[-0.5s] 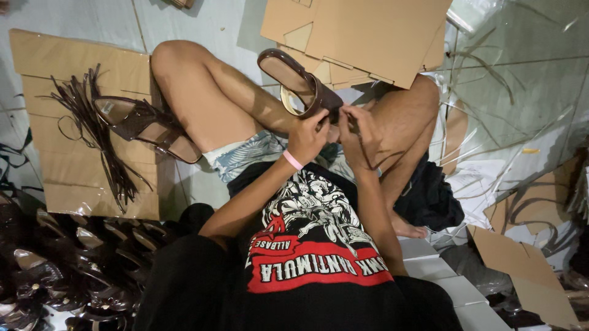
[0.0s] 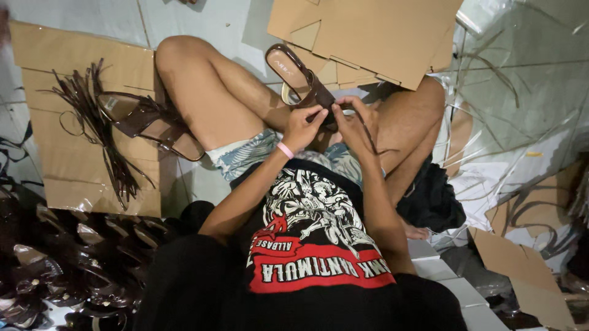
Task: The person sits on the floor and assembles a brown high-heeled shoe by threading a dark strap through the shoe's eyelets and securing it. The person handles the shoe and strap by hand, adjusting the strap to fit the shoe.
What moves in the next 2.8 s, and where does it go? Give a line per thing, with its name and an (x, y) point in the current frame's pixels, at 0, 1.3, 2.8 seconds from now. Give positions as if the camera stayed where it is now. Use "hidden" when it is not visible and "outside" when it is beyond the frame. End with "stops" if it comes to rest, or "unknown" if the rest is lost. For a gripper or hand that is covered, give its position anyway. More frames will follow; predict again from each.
brown high-heeled sandal: (301, 83) (299, 94) (300, 95)
thin dark strap: (368, 138) (341, 103) (343, 102)

